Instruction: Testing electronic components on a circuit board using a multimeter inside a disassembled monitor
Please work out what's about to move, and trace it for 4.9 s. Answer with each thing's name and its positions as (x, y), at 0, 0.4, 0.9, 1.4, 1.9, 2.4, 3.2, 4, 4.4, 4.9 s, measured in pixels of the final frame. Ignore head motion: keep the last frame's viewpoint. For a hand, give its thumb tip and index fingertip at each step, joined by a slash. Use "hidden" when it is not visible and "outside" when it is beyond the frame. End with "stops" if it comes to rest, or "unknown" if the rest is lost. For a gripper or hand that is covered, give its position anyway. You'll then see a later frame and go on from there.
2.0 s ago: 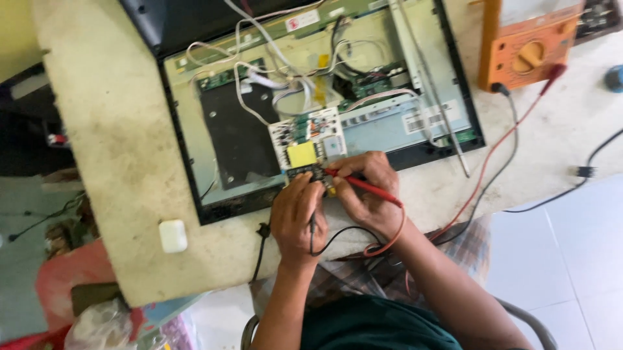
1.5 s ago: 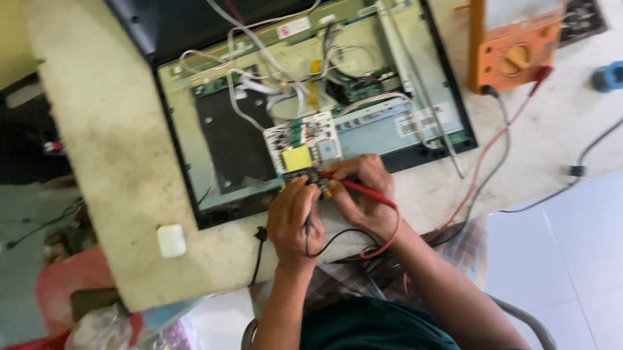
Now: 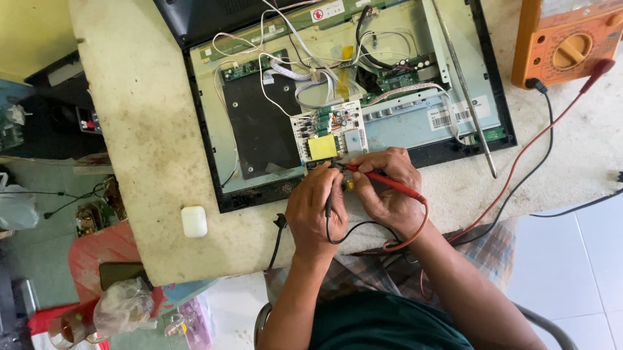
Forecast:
red multimeter probe: (386, 181) (386, 180) (386, 181) (386, 180) (386, 181) (386, 181) (385, 181) (431, 169) (429, 169) (426, 171)
black multimeter probe: (329, 196) (328, 198) (330, 198) (330, 198) (329, 198) (329, 198) (329, 201) (297, 200) stops
left hand: (342, 179)/(338, 171) (341, 180)/(337, 173) (342, 179)/(338, 172) (341, 180)/(337, 172) (341, 180)/(337, 172) (341, 180)/(337, 172) (340, 181)/(338, 172) (306, 195)/(302, 191) stops
right hand: (352, 173)/(358, 172) (352, 174)/(358, 172) (352, 173)/(358, 172) (351, 173)/(357, 172) (352, 175)/(358, 172) (352, 173)/(358, 172) (351, 173)/(358, 173) (408, 153)/(423, 149) (405, 154)/(420, 149) (403, 157)/(414, 152)

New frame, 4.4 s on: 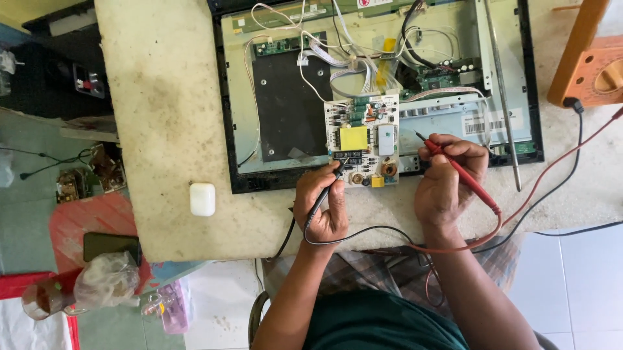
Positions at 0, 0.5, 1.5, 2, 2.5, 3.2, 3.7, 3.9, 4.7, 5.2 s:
red multimeter probe: (461, 173) (458, 175) (457, 175) (457, 176) (452, 163) (466, 131) (465, 126) stops
black multimeter probe: (328, 187) (330, 187) (328, 188) (328, 188) (340, 180) (371, 130) (371, 137) stops
left hand: (338, 184)/(333, 178) (340, 187)/(335, 179) (340, 185)/(335, 180) (340, 184)/(335, 180) (351, 178)/(344, 167) (388, 130)/(382, 112) (392, 134)/(388, 130) stops
right hand: (439, 155)/(455, 152) (436, 158)/(448, 154) (435, 158)/(447, 155) (435, 157)/(447, 154) (426, 148)/(457, 143) (435, 126)/(456, 119) (433, 123)/(454, 112) (434, 122)/(454, 113) (431, 123)/(450, 114) (430, 125)/(451, 118)

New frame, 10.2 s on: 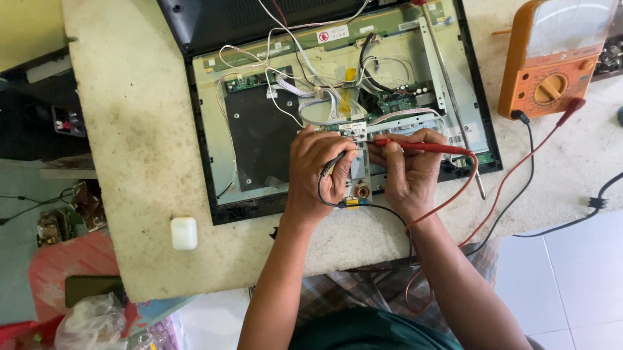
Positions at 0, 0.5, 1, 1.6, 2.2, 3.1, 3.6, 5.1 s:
red multimeter probe: (422, 147) (423, 147) (423, 147) (423, 147) (423, 148) (422, 149) (417, 157) (411, 179)
black multimeter probe: (337, 158) (337, 155) (337, 156) (339, 158) (338, 158) (334, 158) (324, 158) (302, 190)
left hand: (355, 153)/(355, 146) (353, 151)/(353, 146) (354, 152)/(353, 148) (357, 154)/(356, 147) (357, 153)/(356, 147) (354, 154)/(352, 147) (341, 152)/(338, 145) (313, 182)/(312, 177)
right hand: (393, 145)/(409, 137) (394, 145)/(410, 139) (394, 144)/(411, 138) (394, 145)/(410, 139) (393, 144)/(410, 138) (393, 145)/(409, 138) (388, 152)/(407, 147) (395, 158)/(393, 156)

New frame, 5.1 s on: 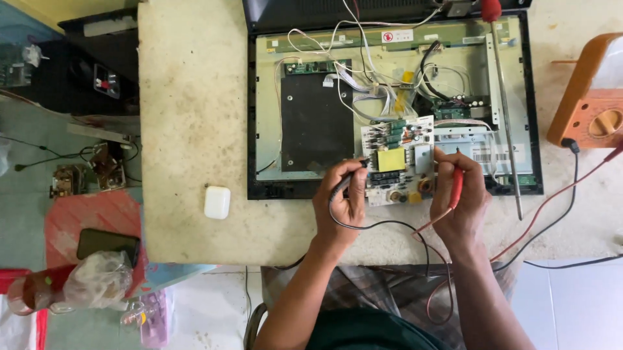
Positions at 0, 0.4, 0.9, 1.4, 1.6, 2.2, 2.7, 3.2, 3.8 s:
red multimeter probe: (457, 185) (472, 191) (443, 163) (431, 172) (421, 174) (414, 181) stops
black multimeter probe: (349, 176) (343, 156) (354, 141) (354, 142) (351, 146) (350, 151) stops
left hand: (363, 170)/(361, 166) (361, 155)/(361, 148) (371, 135)/(373, 127) (375, 134)/(373, 126) (370, 142)/(365, 134) (368, 148)/(365, 144) stops
right hand: (444, 161)/(441, 159) (461, 170)/(461, 148) (426, 148)/(430, 143) (408, 153)/(414, 151) (396, 158)/(404, 154) (394, 164)/(400, 163) (389, 163)/(398, 160) stops

